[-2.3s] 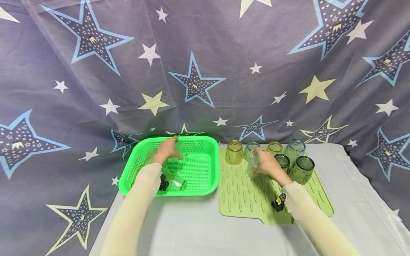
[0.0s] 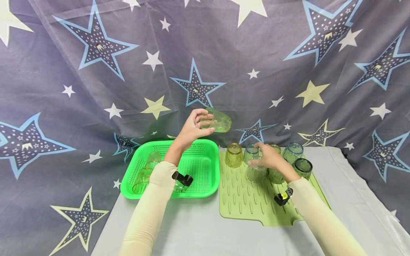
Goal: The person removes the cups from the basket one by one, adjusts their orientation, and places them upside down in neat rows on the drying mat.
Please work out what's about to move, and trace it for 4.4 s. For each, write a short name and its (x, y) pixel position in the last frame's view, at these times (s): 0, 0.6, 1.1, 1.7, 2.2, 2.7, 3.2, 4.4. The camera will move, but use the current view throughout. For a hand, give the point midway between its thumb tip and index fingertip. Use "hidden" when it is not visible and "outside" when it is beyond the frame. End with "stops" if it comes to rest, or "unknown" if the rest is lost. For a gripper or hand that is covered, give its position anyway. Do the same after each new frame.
light green glass cup: (218, 120) (227, 120) (232, 121) (232, 123) (232, 124) (235, 128) (238, 130) (242, 133)
left hand: (206, 121) (214, 122) (221, 122) (222, 124) (212, 126) (187, 148) (177, 163) (174, 179)
right hand: (245, 153) (245, 117) (233, 116) (232, 118) (232, 118) (235, 121) (237, 124) (239, 127)

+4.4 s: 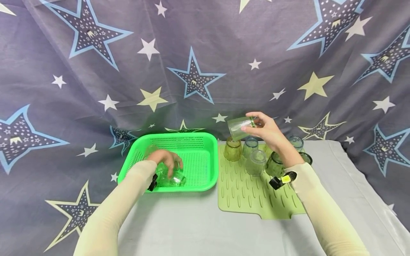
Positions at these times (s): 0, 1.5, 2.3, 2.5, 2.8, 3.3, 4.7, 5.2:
light green glass cup: (242, 127) (241, 138) (239, 143) (239, 144) (237, 146) (234, 151) (234, 163) (234, 165)
right hand: (239, 121) (232, 135) (231, 138) (230, 140) (229, 143) (227, 148) (226, 159) (225, 162)

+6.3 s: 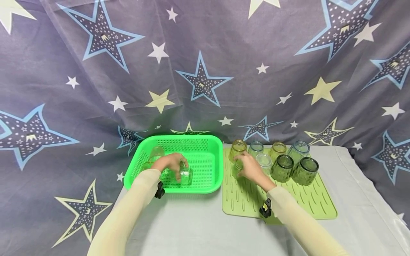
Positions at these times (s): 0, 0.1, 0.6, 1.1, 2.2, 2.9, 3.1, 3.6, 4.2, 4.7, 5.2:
green glass tumbler: (181, 176) (182, 174) (184, 169) (188, 159) (212, 138) (218, 130) (221, 128) (229, 125) (235, 123) stops
left hand: (180, 173) (181, 172) (182, 167) (185, 159) (207, 138) (212, 128) (216, 125) (223, 121) (228, 122) (228, 124) (225, 124)
right hand: (230, 167) (230, 167) (230, 167) (231, 167) (230, 166) (232, 139) (234, 128) (233, 116) (228, 116) stops

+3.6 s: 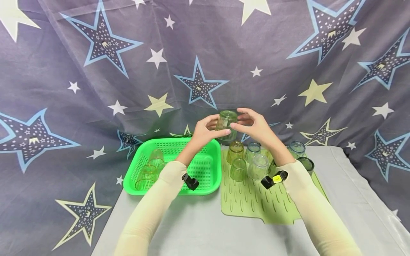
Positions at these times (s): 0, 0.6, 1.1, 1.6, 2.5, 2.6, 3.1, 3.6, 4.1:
green glass tumbler: (226, 126) (231, 125) (231, 126) (232, 127) (245, 132) (247, 132) (252, 135) (262, 136) (278, 138)
left hand: (220, 123) (225, 123) (225, 125) (222, 125) (176, 144) (171, 148) (163, 162) (164, 166) (166, 168)
right hand: (230, 117) (225, 118) (224, 120) (225, 120) (239, 127) (240, 128) (245, 130) (255, 130) (271, 132)

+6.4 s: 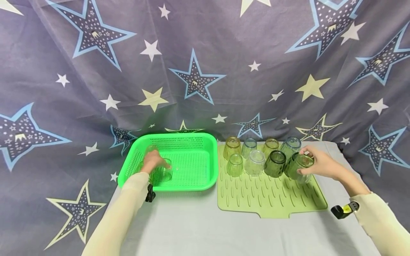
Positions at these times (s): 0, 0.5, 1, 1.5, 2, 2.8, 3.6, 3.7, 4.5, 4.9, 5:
green glass tumbler: (299, 167) (300, 176) (298, 182) (298, 184) stops
green glass tumbler: (162, 171) (162, 172) (163, 171) (163, 171) (162, 171) (166, 168) (178, 143) (180, 140) (195, 127) (198, 124) (199, 124)
left hand: (161, 162) (161, 162) (161, 163) (162, 164) (162, 163) (165, 164) (174, 140) (177, 136) (190, 124) (193, 122) (193, 121)
right hand: (292, 164) (292, 172) (290, 179) stops

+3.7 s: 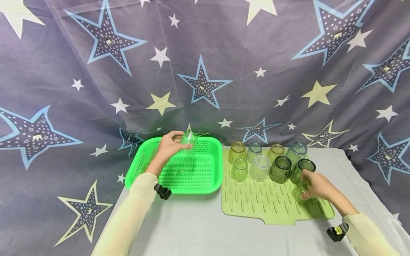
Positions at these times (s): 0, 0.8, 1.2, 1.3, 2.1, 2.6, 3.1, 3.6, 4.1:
green glass tumbler: (186, 143) (202, 130) (204, 128) (205, 127) (218, 126) (230, 129) (241, 131) (247, 130) (247, 130)
left hand: (183, 139) (196, 127) (199, 126) (199, 125) (212, 124) (224, 127) (236, 129) (242, 130) (243, 130)
right hand: (295, 189) (295, 189) (296, 188) (296, 187) (284, 136) (259, 123) (246, 124) (243, 126) (243, 127)

